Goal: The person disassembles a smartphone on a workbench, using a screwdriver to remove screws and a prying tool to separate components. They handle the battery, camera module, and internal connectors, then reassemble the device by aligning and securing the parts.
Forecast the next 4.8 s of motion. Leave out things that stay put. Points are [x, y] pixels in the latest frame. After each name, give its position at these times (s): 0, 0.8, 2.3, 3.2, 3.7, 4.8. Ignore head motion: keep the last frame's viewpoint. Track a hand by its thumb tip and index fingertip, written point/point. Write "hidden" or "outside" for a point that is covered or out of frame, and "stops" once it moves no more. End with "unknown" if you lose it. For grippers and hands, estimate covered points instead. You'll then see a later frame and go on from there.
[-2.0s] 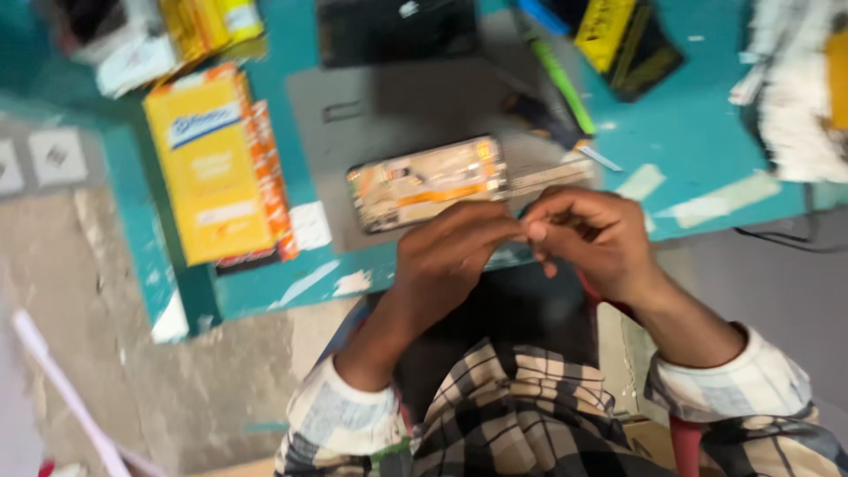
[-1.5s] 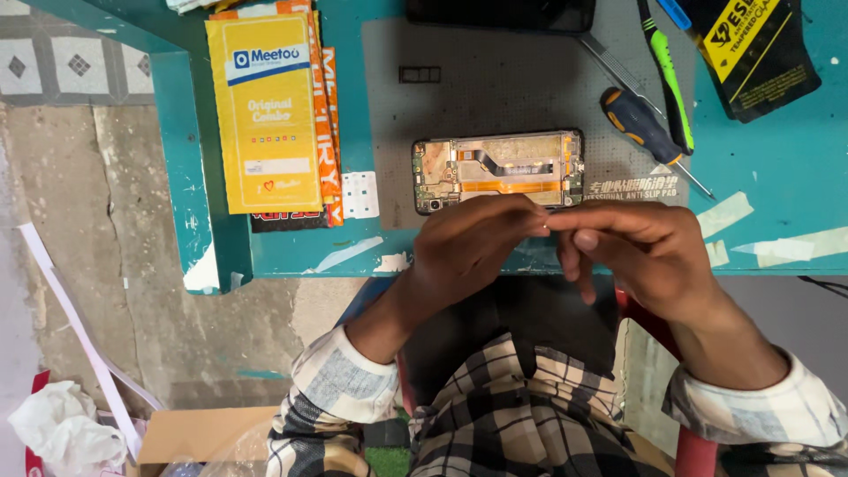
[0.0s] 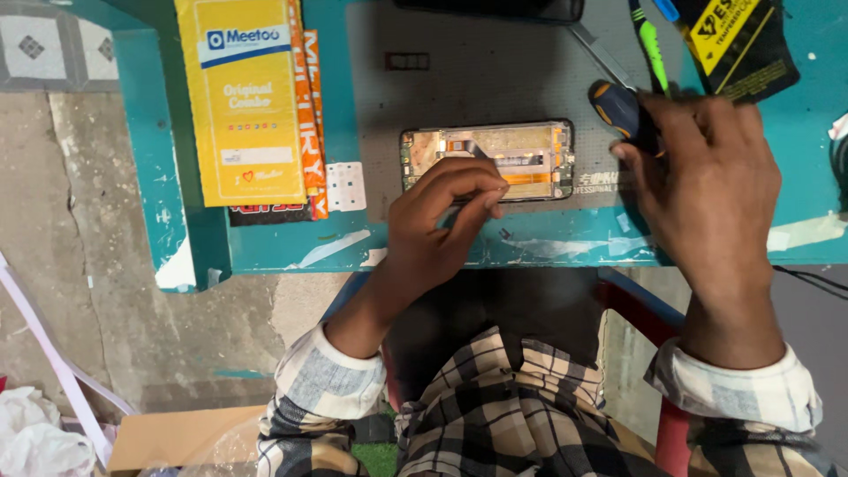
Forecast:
black and orange screwdriver: [625, 117] [725, 158] [690, 205] [641, 162] [642, 154] [651, 130]
left hand: [495, 193]/[499, 183] [461, 175]/[483, 175] [541, 205]/[536, 194] [525, 182]/[550, 171] [517, 180]/[548, 169] [441, 185]/[454, 155]
right hand: [620, 150]/[648, 102] [762, 167]/[755, 117] [639, 196]/[823, 213] [611, 166]/[696, 144] [613, 160]/[697, 132] [606, 164]/[699, 101]

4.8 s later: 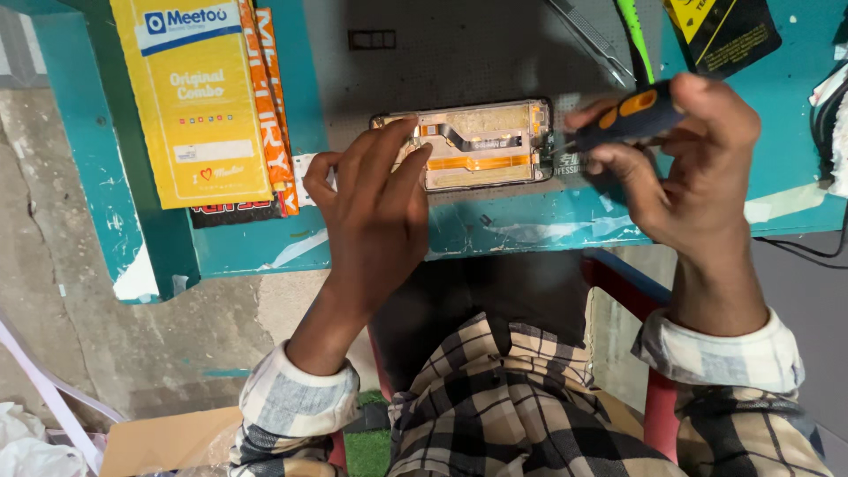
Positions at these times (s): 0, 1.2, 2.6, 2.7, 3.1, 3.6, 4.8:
black and orange screwdriver: [623, 119] [608, 143] [609, 136] [604, 137] [600, 146] [595, 143] [614, 129]
left hand: [416, 180]/[426, 149] [434, 183]/[429, 149] stops
right hand: [581, 154]/[669, 90] [552, 182]/[654, 112] [557, 180]/[646, 111] [569, 186]/[646, 111] [557, 175]/[643, 114] [558, 189]/[638, 108] [559, 178]/[656, 102]

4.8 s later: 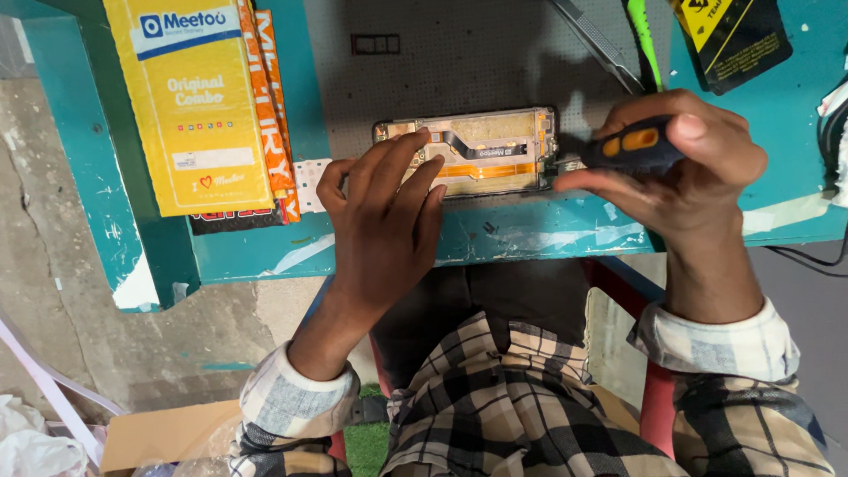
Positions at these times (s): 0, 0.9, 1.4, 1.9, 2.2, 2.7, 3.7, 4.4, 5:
black and orange screwdriver: [625, 147] [619, 148] [607, 161] [610, 173] [623, 147] [610, 168] [596, 168] [607, 154] [811, 124]
left hand: [439, 193]/[437, 162] [433, 189]/[436, 164] [436, 189]/[436, 163] [435, 190]/[433, 162] [435, 191]/[434, 164] [437, 189]/[435, 162] [436, 187]/[435, 160] [435, 187]/[434, 163] [451, 192]/[459, 160]
right hand: [567, 189]/[670, 128] [576, 167]/[665, 103] [572, 178]/[620, 143] [573, 195]/[614, 156] [576, 180]/[636, 115] [566, 204]/[616, 145] [571, 173]/[606, 137] [577, 155]/[662, 120] [713, 152]/outside

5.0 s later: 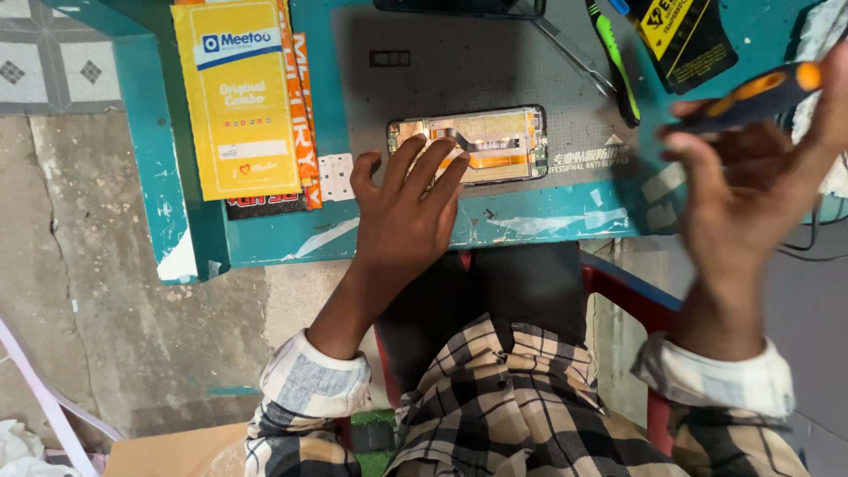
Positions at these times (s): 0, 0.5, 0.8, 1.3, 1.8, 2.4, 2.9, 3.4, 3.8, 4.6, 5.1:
black and orange screwdriver: [742, 103] [707, 130] [701, 135] stops
left hand: [454, 191]/[460, 160] [457, 197]/[458, 169] [461, 196]/[454, 167] [466, 196]/[449, 169] [462, 199]/[433, 149] [461, 195]/[434, 148] [460, 193]/[441, 158] [460, 203]/[438, 170] [462, 184]/[436, 152] stops
right hand: [679, 145]/[823, 82] [691, 167]/[740, 117] [672, 176]/[739, 132] [525, 226]/[528, 175] [501, 233]/[489, 178] [484, 229]/[465, 176] [472, 223]/[459, 171] [471, 218]/[451, 168] [464, 212]/[442, 157] stops

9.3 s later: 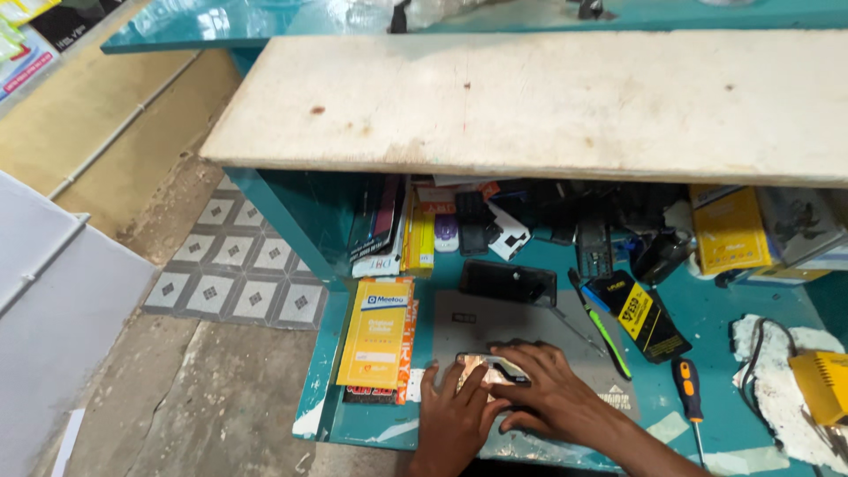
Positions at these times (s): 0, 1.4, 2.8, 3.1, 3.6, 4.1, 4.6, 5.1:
left hand: [504, 404]/[486, 383] [506, 408]/[489, 388] [505, 416]/[484, 400] [503, 415]/[485, 399] [497, 409]/[485, 396] [486, 415]/[484, 401] [485, 419]/[483, 405] [489, 416]/[484, 396]
right hand: [506, 433]/[488, 388] [502, 429]/[493, 394] [523, 437]/[524, 408] [524, 436]/[523, 405] [523, 437]/[521, 401] [523, 453]/[512, 400] [521, 458]/[502, 403] [539, 455]/[531, 399]

